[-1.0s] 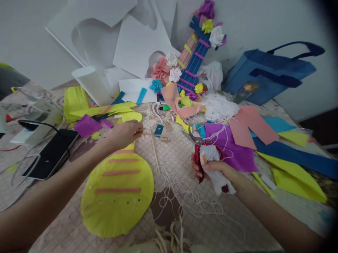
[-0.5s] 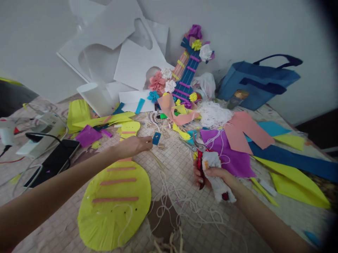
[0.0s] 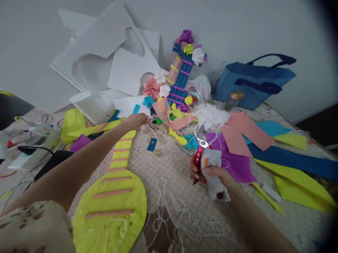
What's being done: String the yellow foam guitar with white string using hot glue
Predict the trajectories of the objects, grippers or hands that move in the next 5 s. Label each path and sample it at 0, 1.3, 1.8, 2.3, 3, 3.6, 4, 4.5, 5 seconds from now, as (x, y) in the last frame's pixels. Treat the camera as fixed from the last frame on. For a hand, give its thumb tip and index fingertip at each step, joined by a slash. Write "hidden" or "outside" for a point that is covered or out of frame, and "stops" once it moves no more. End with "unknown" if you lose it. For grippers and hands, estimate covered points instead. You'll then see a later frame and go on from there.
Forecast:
red pruning shears with white cloth wrap: (204, 153) (201, 159) (184, 168) (177, 170) (168, 172) (168, 170) (167, 170) (169, 173) (167, 171)
short wooden stick: hidden hidden (155, 153) (152, 158) (153, 163) (155, 162) (155, 162) (159, 164) (159, 165)
left hand: (147, 123)/(146, 124) (157, 146)/(158, 146) (156, 158)/(155, 157) (154, 163)/(152, 162) (154, 166)/(155, 166) (156, 164)/(155, 166) (156, 165)/(156, 168) (159, 168)/(159, 170) (159, 168)/(159, 171)
right hand: (206, 170)/(194, 159) (201, 176)/(192, 165) (185, 194)/(178, 172) unknown

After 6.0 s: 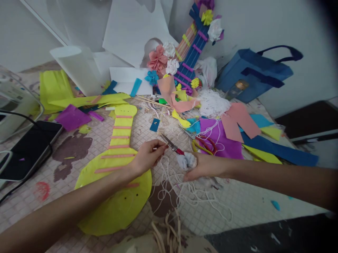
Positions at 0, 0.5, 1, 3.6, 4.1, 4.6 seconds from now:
red pruning shears with white cloth wrap: (182, 154) (179, 147) (176, 151) (174, 146) (192, 138) (196, 144)
left hand: (168, 147)/(167, 150) (165, 141)/(166, 144) (164, 148)/(164, 152) (194, 162)/(190, 156) (170, 154)/(168, 149) (148, 104)/(145, 100)
right hand: (185, 181)/(180, 168) (183, 168)/(181, 162) (183, 171)/(180, 168) (163, 148)/(162, 146) (189, 150)/(184, 144) (194, 157)/(185, 151)

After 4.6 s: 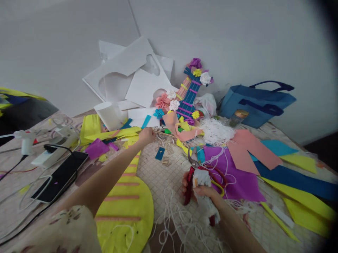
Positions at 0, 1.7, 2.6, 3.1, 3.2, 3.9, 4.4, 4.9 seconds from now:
left hand: (156, 134)/(153, 132) (156, 133)/(155, 133) (162, 158)/(163, 159) (164, 154)/(166, 156) (164, 153)/(166, 155) (165, 153)/(166, 153) (166, 156)/(166, 154) (166, 160)/(165, 154)

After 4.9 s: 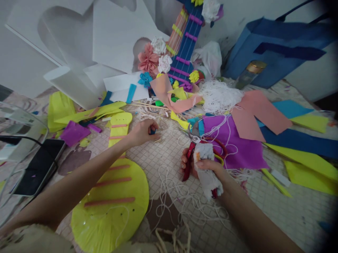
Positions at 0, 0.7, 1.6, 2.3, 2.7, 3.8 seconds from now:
bunch of small cut wooden pegs: (157, 139) (159, 140) (160, 141) (159, 144) stops
left hand: (159, 137)/(157, 130) (158, 140)/(157, 134) (161, 141)/(159, 135) (157, 146)/(160, 144) (155, 148)/(159, 142) (160, 147)/(160, 136)

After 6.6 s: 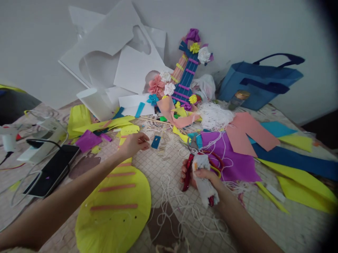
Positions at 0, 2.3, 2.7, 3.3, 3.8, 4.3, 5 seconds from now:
red pruning shears with white cloth wrap: (196, 161) (180, 172) (179, 171) (176, 172) stops
short wooden stick: (148, 142) (162, 160) (162, 160) (161, 161) (159, 162) (160, 165) (162, 164)
left hand: (149, 144)/(149, 143) (161, 167)/(165, 160) (161, 167)/(165, 160) (161, 168)/(164, 161) (158, 167)/(161, 164) (159, 169)/(163, 169) (159, 168)/(164, 167)
right hand: (195, 174)/(186, 164) (183, 201)/(178, 184) (183, 200)/(176, 182) (180, 202)/(173, 183) (181, 206)/(177, 193) (180, 207)/(175, 193) (179, 203)/(173, 187)

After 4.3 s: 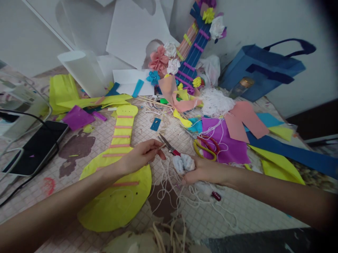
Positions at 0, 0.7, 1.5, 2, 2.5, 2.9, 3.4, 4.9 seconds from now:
red pruning shears with white cloth wrap: (178, 155) (178, 155) (176, 156) (176, 155) (177, 154) (200, 145) hidden (231, 136)
short wooden stick: (163, 146) (164, 145) (163, 147) (162, 146) (162, 146) (154, 129) hidden hidden
left hand: (162, 150)/(164, 150) (161, 150)/(165, 149) (159, 153)/(165, 153) (160, 153)/(163, 156) (160, 152)/(162, 155) (151, 132)/(152, 134) (171, 116)/(174, 114) (172, 141)/(171, 143)
right hand: (183, 184)/(179, 172) (181, 180)/(175, 167) (184, 181)/(181, 178) unknown

